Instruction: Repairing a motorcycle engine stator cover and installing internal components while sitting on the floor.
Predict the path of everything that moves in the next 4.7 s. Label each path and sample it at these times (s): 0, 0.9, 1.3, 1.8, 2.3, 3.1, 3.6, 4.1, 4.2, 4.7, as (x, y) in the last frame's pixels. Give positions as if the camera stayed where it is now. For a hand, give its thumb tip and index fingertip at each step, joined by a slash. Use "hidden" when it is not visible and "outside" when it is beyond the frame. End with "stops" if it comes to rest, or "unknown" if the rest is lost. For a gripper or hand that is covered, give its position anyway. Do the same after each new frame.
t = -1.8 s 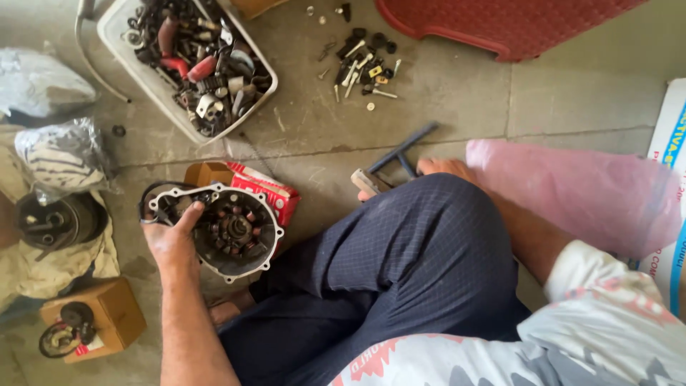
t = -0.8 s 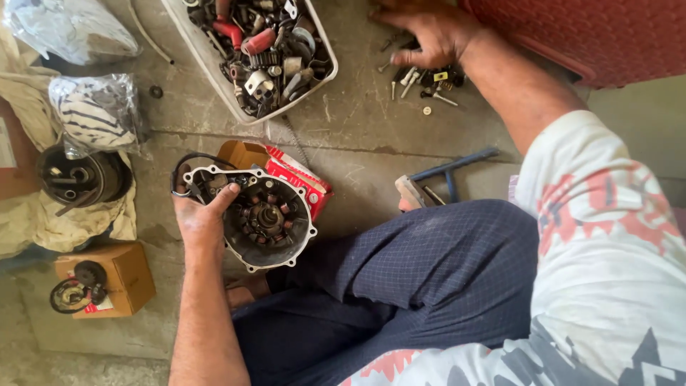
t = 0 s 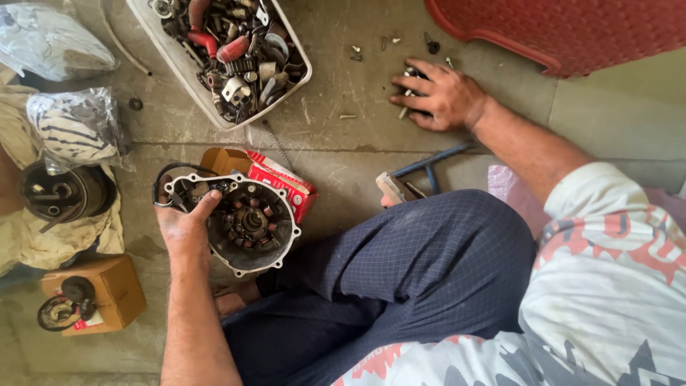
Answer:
metal engine stator cover: (248, 223) (244, 217) (247, 222) (245, 226) (239, 206) (250, 208) (257, 206) (250, 209) stops
pile of loose bolts and washers: (423, 91) (448, 112) (448, 112) (448, 112) (440, 82) (400, 81) (395, 95) (397, 75) (409, 75) (410, 77)
red plastic stool: (557, 28) (557, 28) (561, 45) (604, 21) outside stops
left hand: (218, 194)/(173, 172) (217, 191)/(181, 169) (220, 195)/(178, 170) (220, 196)/(171, 173) (212, 175)/(176, 154) (225, 181)/(184, 161) (231, 182)/(186, 162) (225, 183)/(181, 162) (224, 183)/(183, 163) (220, 186)/(179, 166)
right hand: (412, 117)/(395, 100) (473, 74)/(461, 56) (474, 75)/(467, 33) (511, 13)/(505, 4) (444, 109)/(457, 31) (397, 108)/(379, 30) (380, 114)/(340, 71) (378, 105)/(356, 89) (389, 107)/(369, 90) (448, 136)/(439, 83)

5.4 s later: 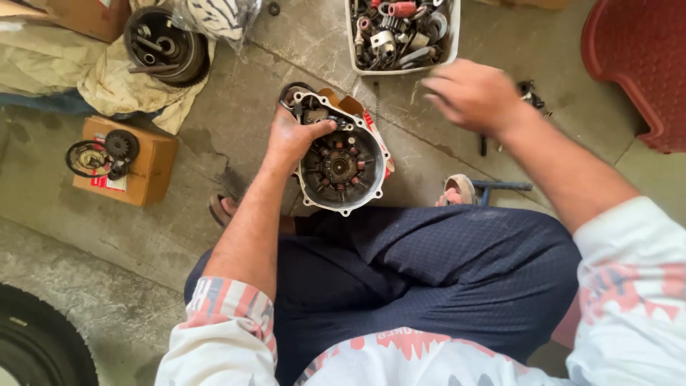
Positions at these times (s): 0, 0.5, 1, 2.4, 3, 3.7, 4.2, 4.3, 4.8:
white plastic tub of spare parts: (402, 21) (406, 25) (424, 83) (416, 76) stops
left hand: (332, 124)/(307, 96) (335, 126)/(307, 101) (341, 132)/(322, 107) (339, 138)/(321, 102) (339, 140)/(317, 99) (340, 142)/(312, 99) (338, 143)/(315, 101) stops
right hand: (431, 98)/(429, 82) (417, 91)/(417, 89) (445, 167)/(451, 166) (405, 103)/(391, 93) (421, 77)/(417, 74) (399, 94)/(402, 88) (384, 98)/(399, 90) (388, 93)/(399, 89) (423, 89)/(420, 82)

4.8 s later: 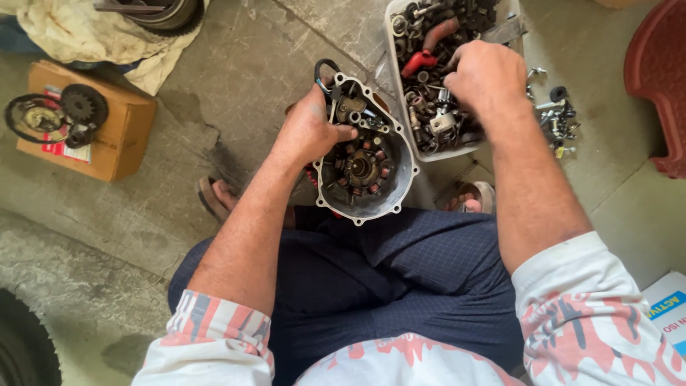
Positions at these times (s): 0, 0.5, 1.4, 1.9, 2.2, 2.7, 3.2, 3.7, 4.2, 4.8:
right hand: (454, 82)/(451, 73) (445, 80)/(458, 70) (466, 116)/(440, 116) (461, 45)/(443, 31) (428, 69)/(400, 43) (446, 82)/(461, 84) (423, 67)/(435, 51) (419, 85)/(417, 72) (452, 41)/(451, 31) (417, 79)/(415, 51)

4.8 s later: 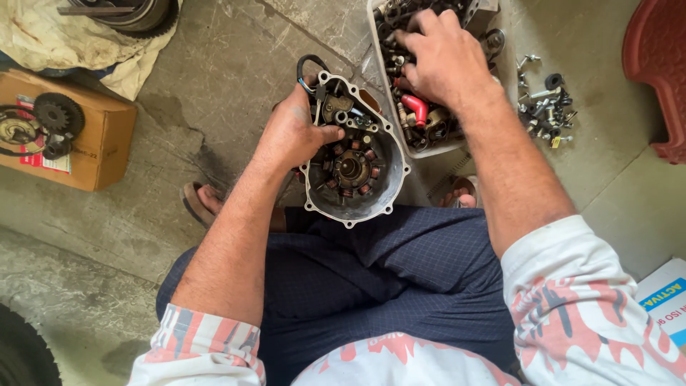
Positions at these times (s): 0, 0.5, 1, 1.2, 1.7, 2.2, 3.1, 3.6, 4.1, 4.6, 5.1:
right hand: (407, 74)/(404, 44) (469, 44)/(458, 34) (475, 82)/(446, 77) (482, 76)/(456, 74) (429, 54)/(428, 37) (411, 80)/(412, 61) (455, 81)/(444, 70) (435, 52)/(416, 17) (466, 70)/(432, 66) (437, 27)/outside (435, 44)/outside

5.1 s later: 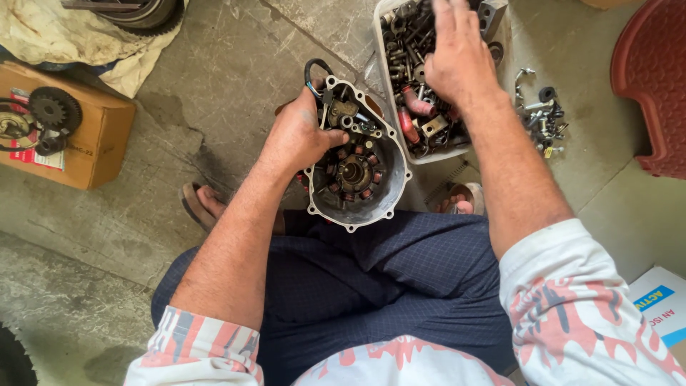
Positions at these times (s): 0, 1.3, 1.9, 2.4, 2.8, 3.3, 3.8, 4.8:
metal engine stator cover: (354, 162) (352, 164) (355, 166) (354, 163) (353, 162) (355, 160) (372, 181) (346, 151)
left hand: (345, 140)/(320, 80) (345, 141)/(319, 81) (346, 142)/(318, 81) (345, 140)/(318, 79) (344, 139)/(320, 78) (345, 134)/(317, 72) (362, 152)/(353, 112) (334, 122)/(314, 59)
right hand: (441, 54)/(436, 7) (458, 81)/(420, 69) (483, 27)/(457, 5) (440, 42)/(434, 21) (480, 17)/outside (452, 72)/(416, 62) (430, 86)/(419, 50) (438, 20)/(425, 3)

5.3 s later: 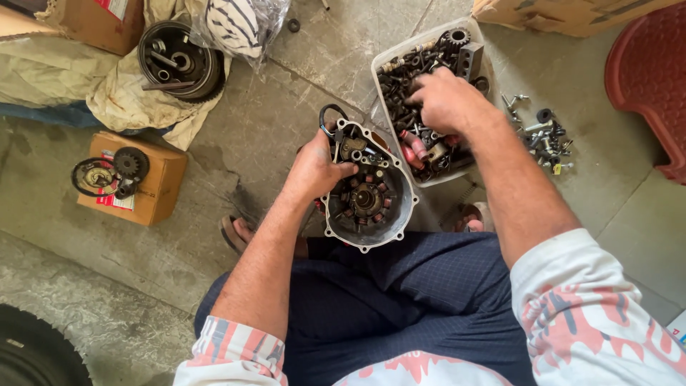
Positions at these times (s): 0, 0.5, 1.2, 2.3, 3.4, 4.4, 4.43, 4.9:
small dark bolt: hidden hidden hidden hidden (384, 146) (377, 166) (375, 165) hidden
left hand: (356, 170)/(332, 122) (356, 172)/(331, 123) (355, 171)/(332, 121) (354, 172)/(334, 123) (361, 163)/(332, 127) (365, 160)/(329, 126) stops
right hand: (441, 113)/(406, 98) (457, 72)/(439, 69) (429, 108)/(424, 88) (438, 83)/(426, 69) (395, 147)/(385, 135) (385, 174)/(381, 163) (384, 174)/(381, 163) (395, 144)/(406, 147)

